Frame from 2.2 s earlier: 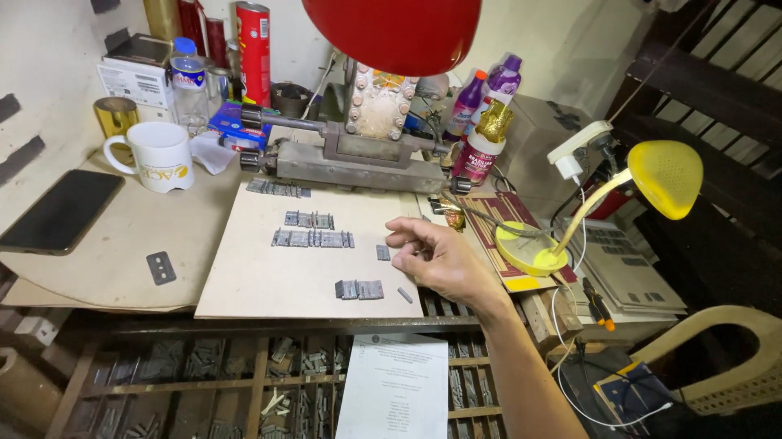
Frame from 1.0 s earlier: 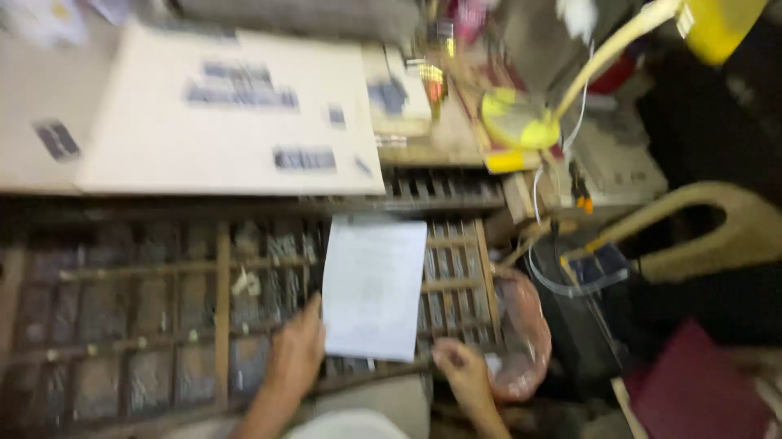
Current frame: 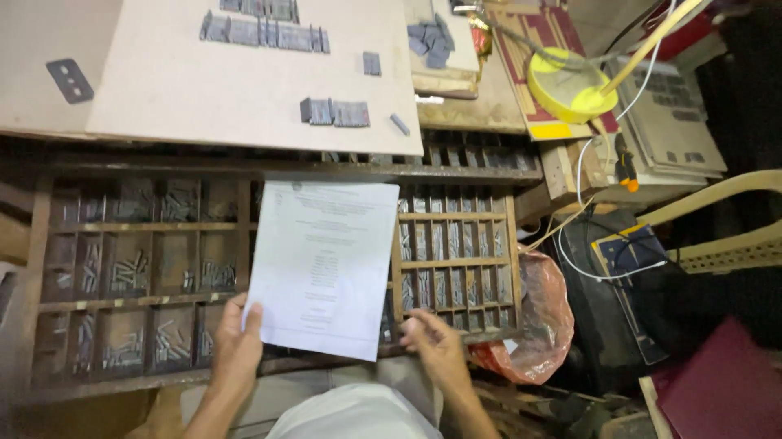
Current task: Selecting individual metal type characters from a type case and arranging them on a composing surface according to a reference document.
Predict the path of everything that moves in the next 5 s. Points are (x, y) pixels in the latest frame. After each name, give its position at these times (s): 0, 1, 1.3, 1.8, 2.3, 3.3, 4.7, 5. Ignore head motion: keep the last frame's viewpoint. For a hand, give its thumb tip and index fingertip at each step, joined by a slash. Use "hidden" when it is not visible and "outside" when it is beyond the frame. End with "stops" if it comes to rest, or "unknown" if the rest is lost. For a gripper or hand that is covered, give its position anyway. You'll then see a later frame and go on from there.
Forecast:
printed white reference sheet: (323, 266) (354, 271) (383, 266) (428, 258) (414, 258) (365, 254) stops
left hand: (257, 307)/(260, 296) (338, 322)/(349, 307) (357, 316)/(370, 305) (291, 292)/(293, 281) (312, 263)/(312, 244) (313, 337)/(323, 316) (359, 339)/(363, 321) (369, 355)/(377, 330)
right hand: (409, 325)/(404, 314) (431, 294)/(444, 286) (452, 302)/(459, 293) (468, 306)/(464, 307) (456, 306)/(452, 308) (423, 313)/(432, 297) (405, 321)/(398, 314) (381, 340)/(373, 342)

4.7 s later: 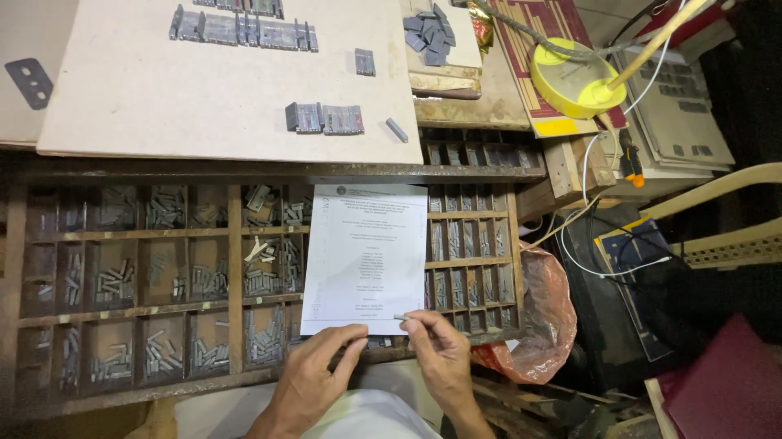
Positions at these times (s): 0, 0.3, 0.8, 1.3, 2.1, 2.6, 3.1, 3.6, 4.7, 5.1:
printed white reference sheet: (367, 259) (367, 259) (367, 259) (367, 259) (367, 259) (367, 259) (367, 259) (367, 259) (323, 270) (320, 272)
small gray metal type pieces: (401, 317) hidden hidden hidden hidden hidden (368, 345) (365, 344) hidden hidden
left hand: (364, 347)/(367, 328) (374, 363)/(382, 338) (347, 370)/(374, 341) (367, 366)/(375, 344) (361, 368)/(374, 347) (362, 368)/(375, 348) (366, 366)/(373, 342) (368, 359)/(363, 326) (340, 313)/(343, 296) (386, 332)/(391, 311)
right hand: (410, 327)/(403, 320) (386, 347)/(378, 348) (443, 304)/(435, 300) (452, 296)/(448, 290) (449, 296)/(446, 291) (449, 296)/(447, 291) (448, 295)/(446, 291) (446, 297)/(443, 293) (430, 251)/(428, 253) (432, 302)/(430, 290)

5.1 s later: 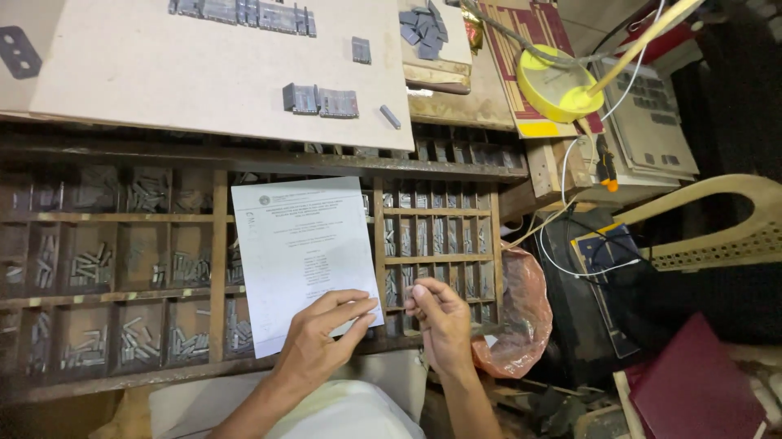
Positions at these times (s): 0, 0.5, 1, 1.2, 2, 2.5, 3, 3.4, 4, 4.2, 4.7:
left hand: (370, 319)/(376, 298) (392, 317)/(393, 288) (375, 358)/(388, 332) (357, 351)/(376, 339) (370, 361)/(387, 348) (370, 348)/(379, 336) (374, 355)/(381, 334) (369, 357)/(384, 347) (368, 362)/(384, 348) (370, 360)/(385, 348) (377, 363)/(388, 354)
right hand: (416, 292)/(414, 281) (410, 308)/(411, 292) (382, 347)/(374, 339) (425, 322)/(420, 308) (452, 287)/(449, 286) (388, 346)/(387, 320) (389, 348)/(391, 315) (409, 315)/(403, 305) (378, 324)/(377, 304) (374, 330)/(368, 310) (358, 317)/(354, 295)

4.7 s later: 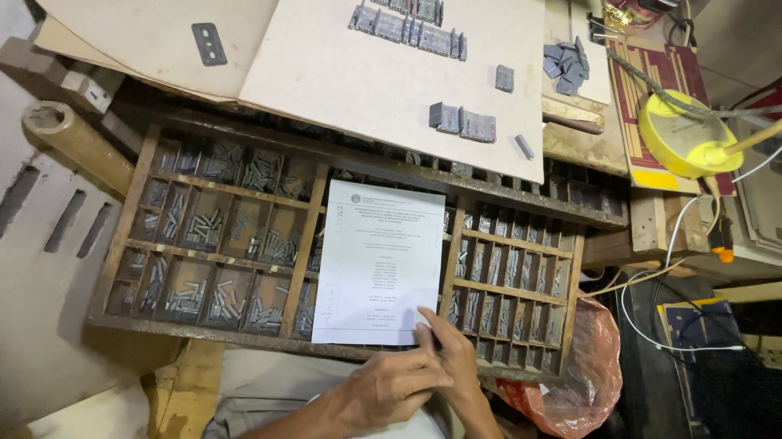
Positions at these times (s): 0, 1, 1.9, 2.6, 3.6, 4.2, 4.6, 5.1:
left hand: (437, 384)/(452, 379) (443, 397)/(455, 393) (437, 389)/(454, 386) (443, 388)/(454, 384) (444, 387)/(455, 379) (445, 390)/(455, 379) (438, 383)/(447, 371) (427, 374)/(443, 363)
right hand: (419, 331)/(418, 309) (376, 272)/(375, 232) (394, 272)/(399, 234) (384, 284)/(381, 238) (396, 294)/(397, 252) (398, 288)/(404, 252) (414, 365)/(402, 372) unknown

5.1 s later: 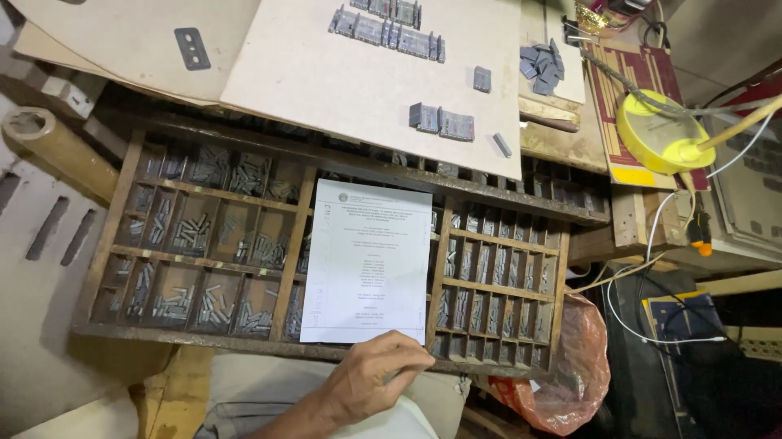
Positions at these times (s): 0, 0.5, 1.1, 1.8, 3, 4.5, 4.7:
left hand: (420, 373)/(435, 362) (425, 369)/(432, 352) (427, 370)/(427, 332) (424, 371)/(426, 342) (421, 366)/(424, 348) (431, 376)/(436, 363) (431, 376)/(437, 363)

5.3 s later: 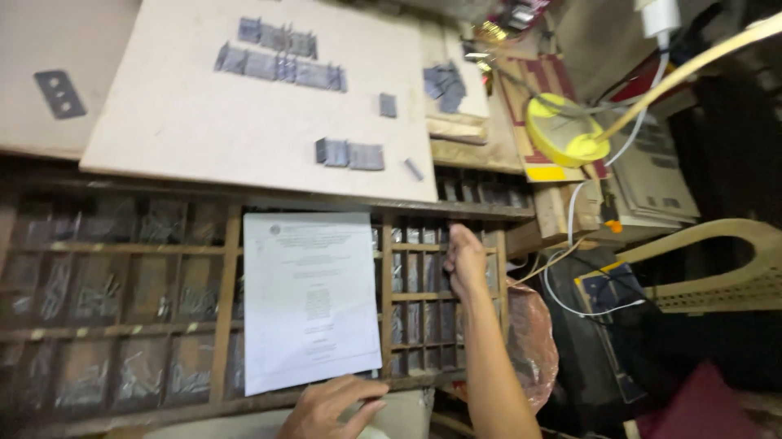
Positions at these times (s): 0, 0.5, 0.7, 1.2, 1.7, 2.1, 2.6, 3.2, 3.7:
small gray metal type piece: hidden hidden hidden hidden hidden hidden hidden (396, 348) (383, 367)
left hand: (381, 405)/(392, 387) (379, 399)/(389, 388) (377, 394)/(390, 390) (377, 401)/(387, 382) (377, 403)/(382, 384) (374, 398)/(378, 379) (369, 398)/(379, 378) (367, 373)/(369, 355) (370, 386)/(368, 360)
right hand: (450, 230)/(449, 230) (433, 230)/(433, 241) (416, 221)/(418, 223) (413, 218)/(411, 214) (419, 214)/(418, 210) (420, 210)/(420, 208) (427, 226)/(430, 227) (405, 352)/(402, 338) (394, 372)/(398, 348)

